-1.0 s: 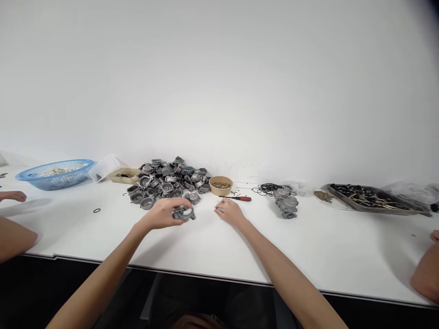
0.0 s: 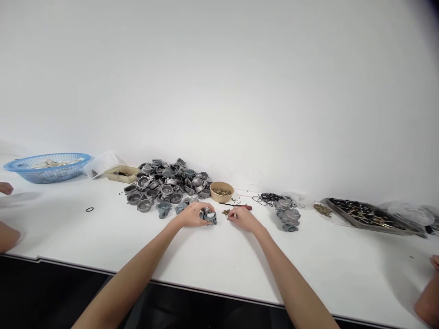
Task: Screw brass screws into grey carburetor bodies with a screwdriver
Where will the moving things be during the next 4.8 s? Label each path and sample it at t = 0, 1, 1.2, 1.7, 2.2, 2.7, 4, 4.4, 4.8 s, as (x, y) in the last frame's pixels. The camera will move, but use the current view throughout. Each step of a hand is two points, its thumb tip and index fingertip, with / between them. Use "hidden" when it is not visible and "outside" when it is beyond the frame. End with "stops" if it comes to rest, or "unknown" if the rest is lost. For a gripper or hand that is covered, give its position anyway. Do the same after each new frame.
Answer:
grey carburetor cover: (164, 209) (164, 209) (165, 211) (167, 207) (211, 197) (212, 206) (209, 212) (208, 208) (212, 214)
left hand: (208, 223)/(213, 213) (173, 208)/(174, 198) (167, 213)/(171, 202) (170, 208)/(172, 203) (211, 190)/(211, 190) (214, 193)/(212, 197) (213, 201)/(216, 202) (216, 209)/(212, 201) (213, 224)/(219, 211)
right hand: (230, 217)/(228, 220) (229, 219)/(226, 221) (229, 219)/(226, 221) (228, 219)/(225, 219) (214, 215)/(217, 193) (212, 211)/(216, 202) (232, 213)/(228, 209) (233, 216)/(228, 214) (232, 216)/(229, 219)

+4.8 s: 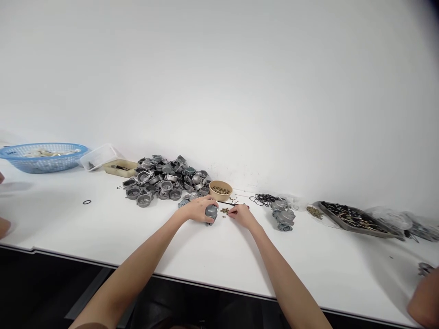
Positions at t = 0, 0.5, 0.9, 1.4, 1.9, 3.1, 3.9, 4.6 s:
pinch of brass screws: (227, 211) (228, 211) (227, 204) (222, 204) (218, 202) hidden hidden hidden
left hand: (212, 221)/(218, 209) (213, 222)/(219, 211) (219, 209)/(221, 202) (220, 204)/(222, 209) (218, 204)/(224, 199) (204, 209)/(205, 207) (203, 208)/(204, 207) (193, 216)/(196, 215)
right hand: (230, 214)/(227, 217) (231, 213)/(229, 218) (228, 204)/(226, 205) (224, 205)/(221, 206) (220, 205)/(219, 198) (216, 213)/(216, 212) stops

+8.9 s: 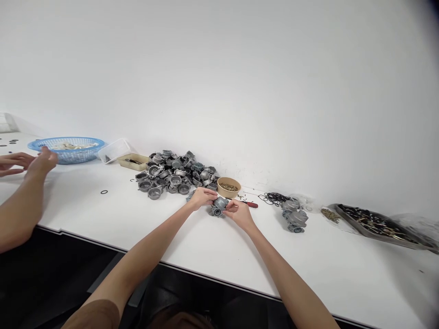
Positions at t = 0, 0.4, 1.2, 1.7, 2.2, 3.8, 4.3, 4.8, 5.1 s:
left hand: (219, 198)/(217, 195) (220, 197)/(218, 195) (215, 198)/(217, 198) (213, 198)/(217, 200) (215, 199)/(218, 199) (225, 211)/(224, 189) (225, 212)/(224, 189) (224, 212)/(225, 192) (224, 214)/(225, 197)

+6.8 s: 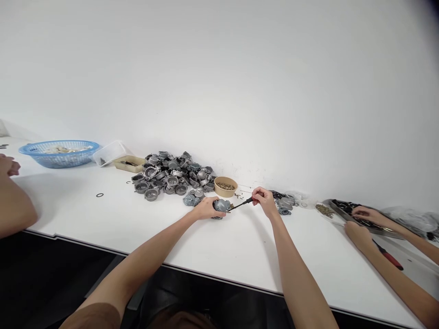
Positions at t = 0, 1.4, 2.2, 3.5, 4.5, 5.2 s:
right hand: (253, 196)/(254, 197) (249, 196)/(249, 198) (248, 196)/(248, 199) (245, 200)/(245, 196) (246, 194)/(248, 195) (246, 195)/(249, 196)

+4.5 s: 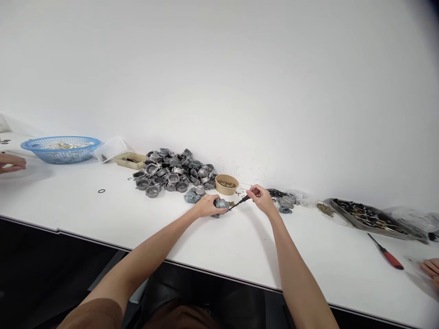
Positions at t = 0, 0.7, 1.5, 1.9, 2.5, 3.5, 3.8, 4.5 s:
left hand: (226, 210)/(220, 201) (226, 212)/(220, 201) (224, 219)/(225, 205) (225, 220)/(227, 205) (225, 218)/(226, 203) (221, 211)/(219, 198) stops
right hand: (247, 192)/(249, 193) (247, 193)/(250, 194) (257, 187)/(258, 190) (255, 187)/(255, 190) (253, 187)/(253, 189) (249, 190)/(247, 196) (248, 191)/(245, 194) (248, 193)/(245, 189)

